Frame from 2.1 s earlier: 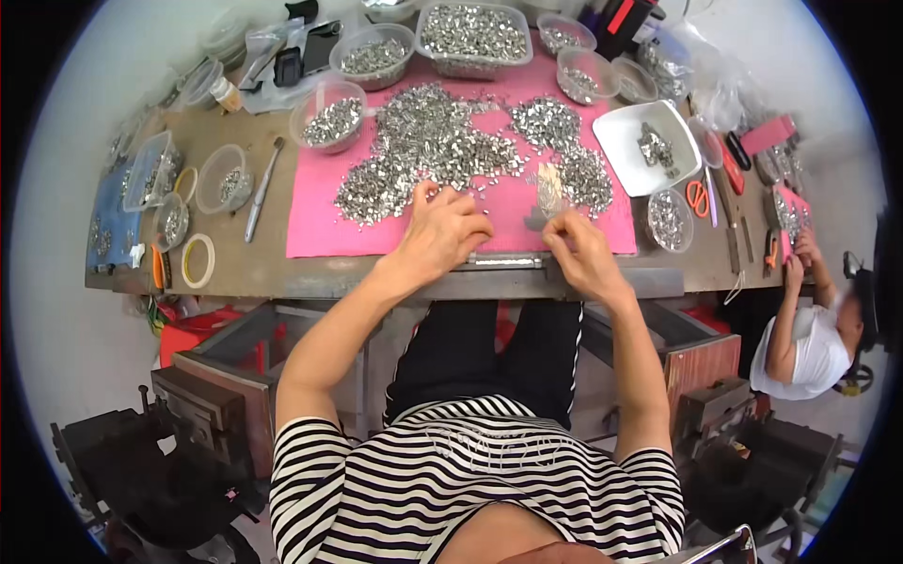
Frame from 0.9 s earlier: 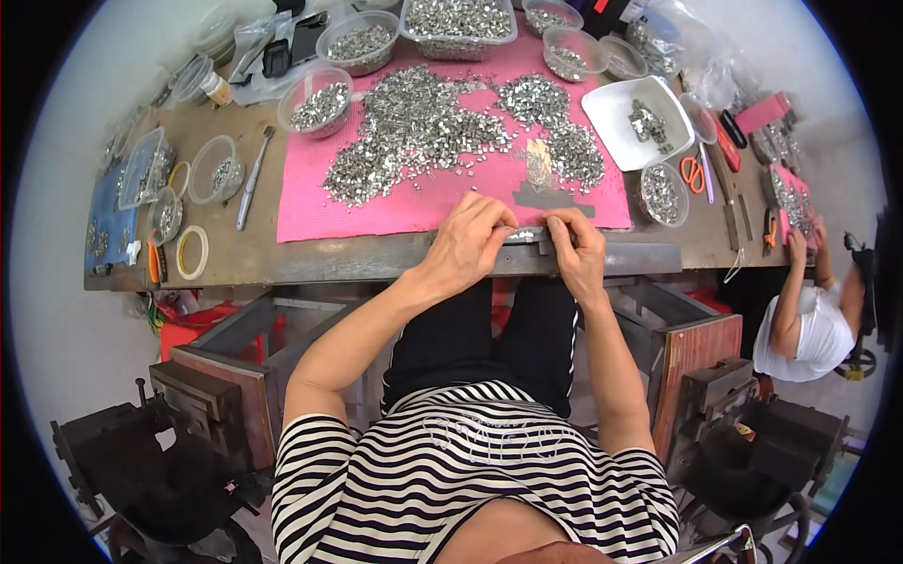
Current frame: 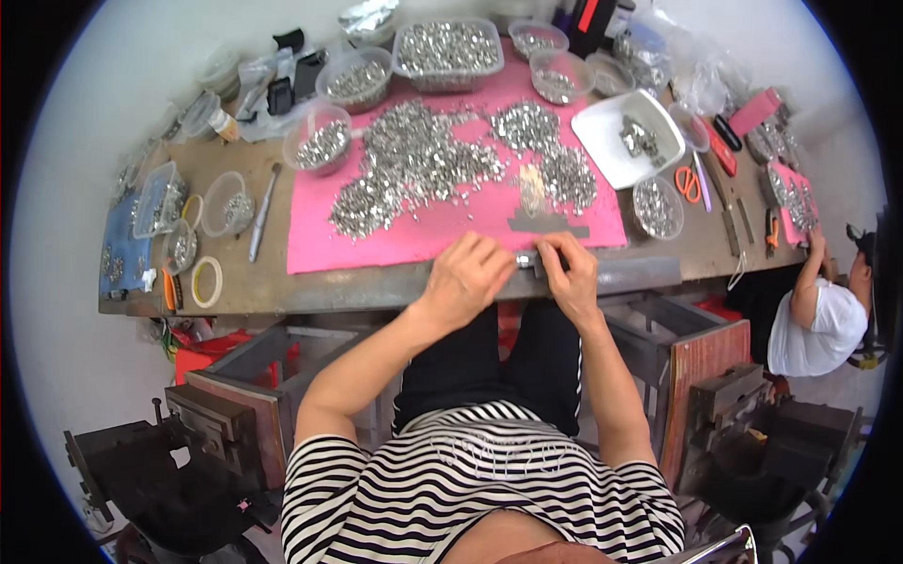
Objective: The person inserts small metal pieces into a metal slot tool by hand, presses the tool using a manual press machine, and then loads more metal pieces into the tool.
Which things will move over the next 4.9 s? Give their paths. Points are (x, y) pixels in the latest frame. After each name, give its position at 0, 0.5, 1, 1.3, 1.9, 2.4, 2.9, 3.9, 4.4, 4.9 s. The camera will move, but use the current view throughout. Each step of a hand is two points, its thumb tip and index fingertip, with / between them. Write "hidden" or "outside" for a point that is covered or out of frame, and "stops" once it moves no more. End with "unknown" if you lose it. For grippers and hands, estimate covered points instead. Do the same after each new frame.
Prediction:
dark hinged metal slot tool: (514, 262) (484, 266) stops
strip of small silver metal links: (522, 259) (493, 264) (493, 264) (493, 264) (493, 264) (493, 264) (493, 264) (485, 264) (484, 262) (473, 263)
left hand: (507, 268)/(506, 261) (455, 154)/(454, 149) (438, 142)/(437, 138) (413, 145)/(414, 134) (423, 171)/(423, 166) (447, 228)/(444, 222) (448, 233)/(446, 227) (460, 257)/(458, 253) (467, 268)/(467, 262) (436, 209)/(428, 201)
right hand: (544, 244)/(542, 241) (479, 132)/(477, 129) (469, 118)/(470, 119) (471, 116)/(475, 115) (492, 219)/(492, 213) (497, 220)/(497, 215) (499, 225)/(501, 220) (515, 262)/(517, 257) (497, 237)/(494, 230) (470, 227)/(472, 220)

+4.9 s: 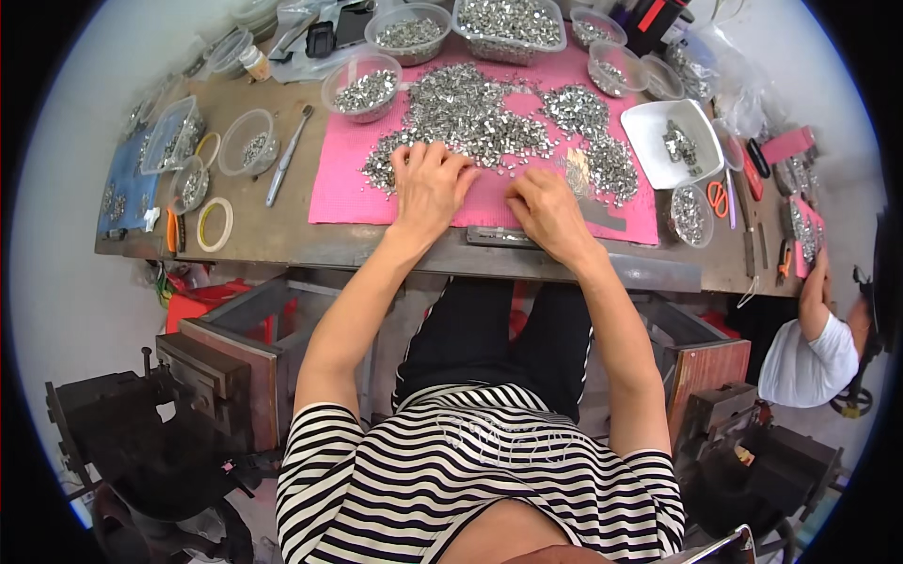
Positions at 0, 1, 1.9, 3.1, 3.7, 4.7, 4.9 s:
left hand: (477, 175)/(470, 165) (471, 179)/(469, 175) (455, 131)/(451, 116) (490, 191)/(494, 182) (464, 183)/(462, 175) (466, 207)/(471, 201) (467, 207)/(470, 201)
right hand: (510, 199)/(513, 193) (523, 235)/(526, 230) (480, 175)/(482, 169) (528, 235)/(530, 227) (512, 210)/(515, 204) (533, 243)/(535, 233) (532, 242)/(533, 233)

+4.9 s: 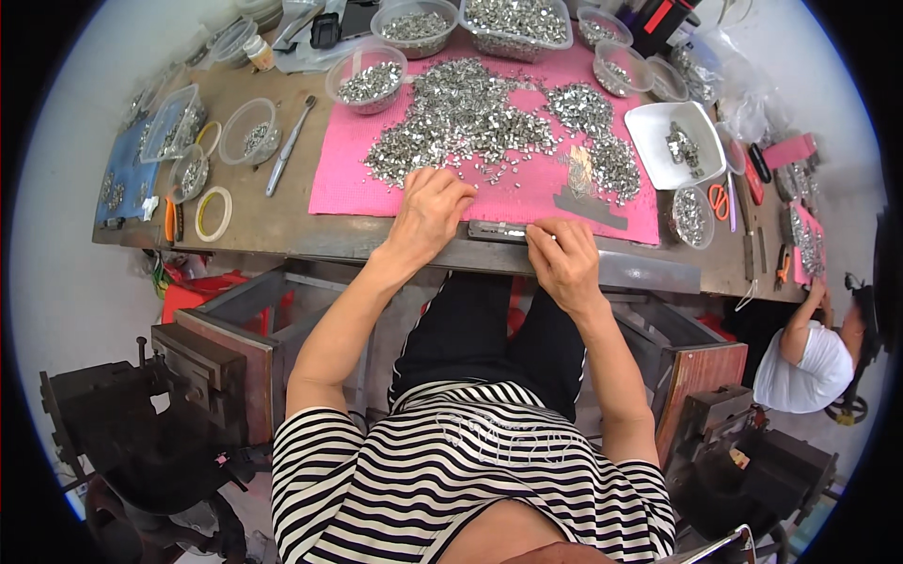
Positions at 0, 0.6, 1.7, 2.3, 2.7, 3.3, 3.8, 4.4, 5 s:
dark hinged metal slot tool: (518, 233) (520, 233) (537, 237) (519, 233) (517, 235) (537, 238) (542, 239) (524, 237) (524, 237)
strip of small silver metal links: (515, 233) (515, 233) (543, 237) (519, 232) (519, 232) (551, 238) (552, 240) (535, 235) (535, 235)
left hand: (467, 202)/(470, 196) (471, 199)/(472, 193) (525, 241)/(526, 229) (476, 186)/(474, 181) (500, 200)/(500, 195) (537, 233)/(539, 226) (533, 240)/(537, 232) (564, 192)/(568, 187) (559, 190)/(565, 185)
right hand: (532, 238)/(533, 229) (498, 182)/(499, 173) (556, 223)/(557, 221) (539, 233)/(544, 227) (545, 237)/(545, 226) (574, 223)/(572, 219) (573, 226)/(571, 223) (589, 208)/(585, 200) (580, 205)/(586, 199)

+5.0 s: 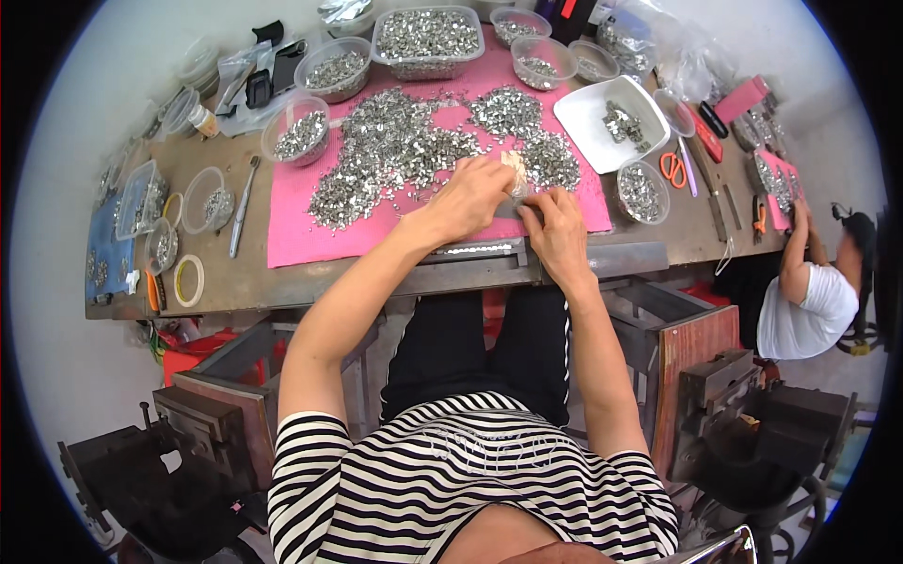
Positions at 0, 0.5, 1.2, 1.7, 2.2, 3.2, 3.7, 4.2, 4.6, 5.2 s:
dark hinged metal slot tool: (474, 252) (478, 251) (478, 249) (491, 250) (493, 248) (474, 249) (477, 249) (480, 248) (483, 248) (711, 386)
strip of small silver metal links: (477, 250) (477, 250) (477, 250) (489, 247) (501, 245) (501, 249) (481, 247) (482, 246) (486, 247) (717, 392)
left hand: (500, 197)/(504, 192) (478, 201)/(475, 194) (490, 205)/(488, 200) (484, 241)/(485, 237) (490, 241)/(488, 239) (487, 257)/(494, 234) (486, 254)/(484, 216) (485, 254)/(485, 216) (448, 263)/(439, 234) (712, 348)/(727, 339)
right hand: (525, 208)/(529, 201) (512, 239)/(516, 236) (510, 242)/(515, 238) (506, 248)/(507, 240) (522, 240)/(522, 228) (519, 220)/(522, 218) (506, 243)/(511, 239) (502, 250)/(503, 238) (532, 274)/(537, 237) (693, 424)/(707, 429)

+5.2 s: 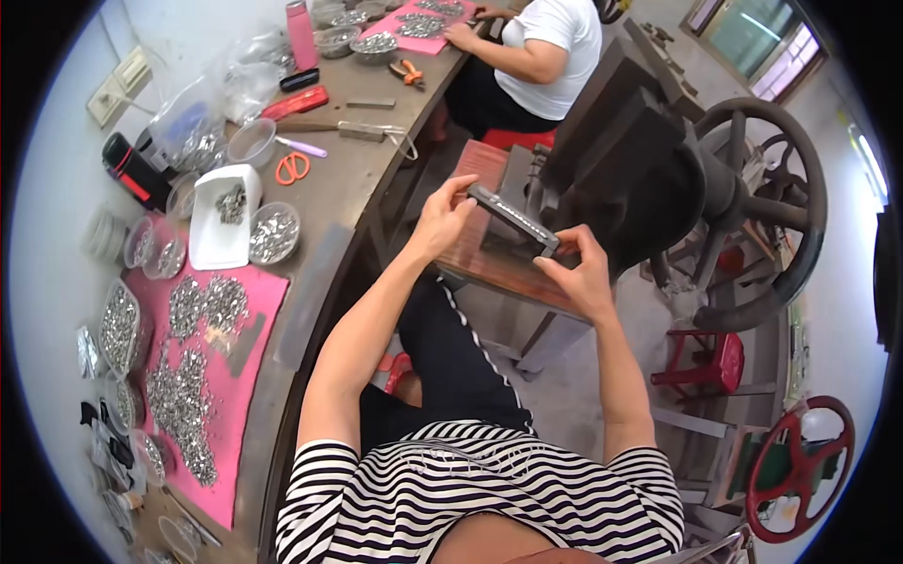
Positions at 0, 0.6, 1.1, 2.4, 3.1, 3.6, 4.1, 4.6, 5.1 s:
dark hinged metal slot tool: (512, 219) (526, 214) (532, 211) (531, 205) (538, 214) (396, 265) (276, 393) (268, 386) (265, 398)
strip of small silver metal links: (516, 219) (526, 214) hidden hidden hidden (395, 266) (276, 392) hidden hidden
large dark press handwheel: (748, 206) (748, 206) (742, 211) (743, 207) (749, 215) (709, 221) stops
left hand: (472, 202)/(475, 177) (524, 209)/(519, 179) (541, 260)/(528, 192) (546, 250)/(534, 185) (523, 219)/(527, 191) (388, 283)/(371, 267) (278, 411)/(261, 409) (269, 404)/(253, 397) (253, 487)/(255, 472)
right hand: (537, 261)/(556, 243) (736, 313)/(755, 316) (789, 255)/(792, 257) (772, 283)/(786, 287) (825, 167)/(832, 150) (467, 255)/(452, 231) (296, 361)/(277, 353) (286, 369)/(262, 348) (280, 371)/(261, 352)

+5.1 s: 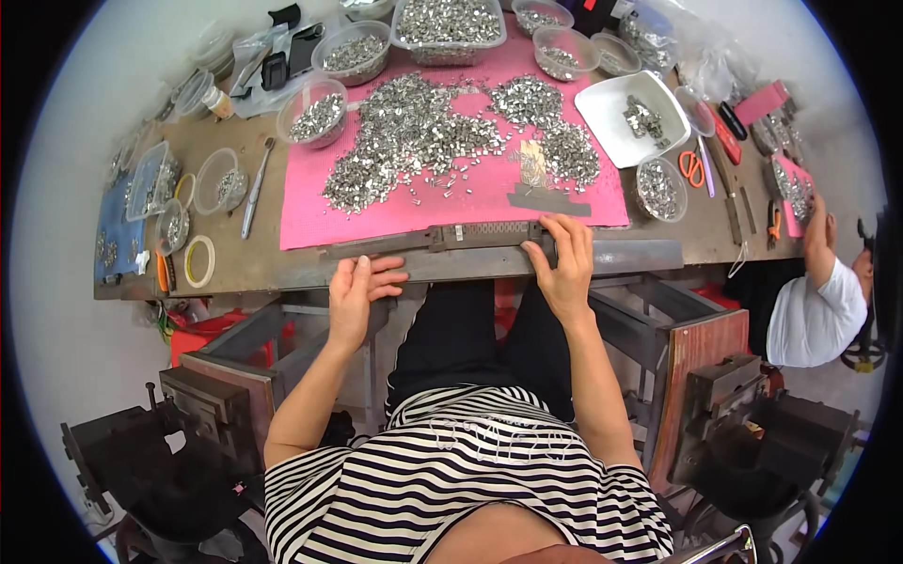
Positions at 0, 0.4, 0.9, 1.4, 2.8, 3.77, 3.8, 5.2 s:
dark hinged metal slot tool: (487, 234) (486, 234) (482, 235) (490, 234) (512, 234) stops
left hand: (363, 255)/(378, 248) (449, 251)/(443, 232) (477, 247)/(465, 215) (483, 247)/(471, 216) (504, 217)/(504, 215) (501, 230)/(502, 224) (501, 230)/(502, 224) (505, 227)/(505, 215)
right hand: (528, 243)/(545, 217) (535, 232)/(543, 214) (532, 228)/(529, 218) (641, 153)/(642, 136) (581, 204)/(586, 198) (584, 206)/(586, 203) (584, 206)/(586, 203) (580, 203)/(579, 198)

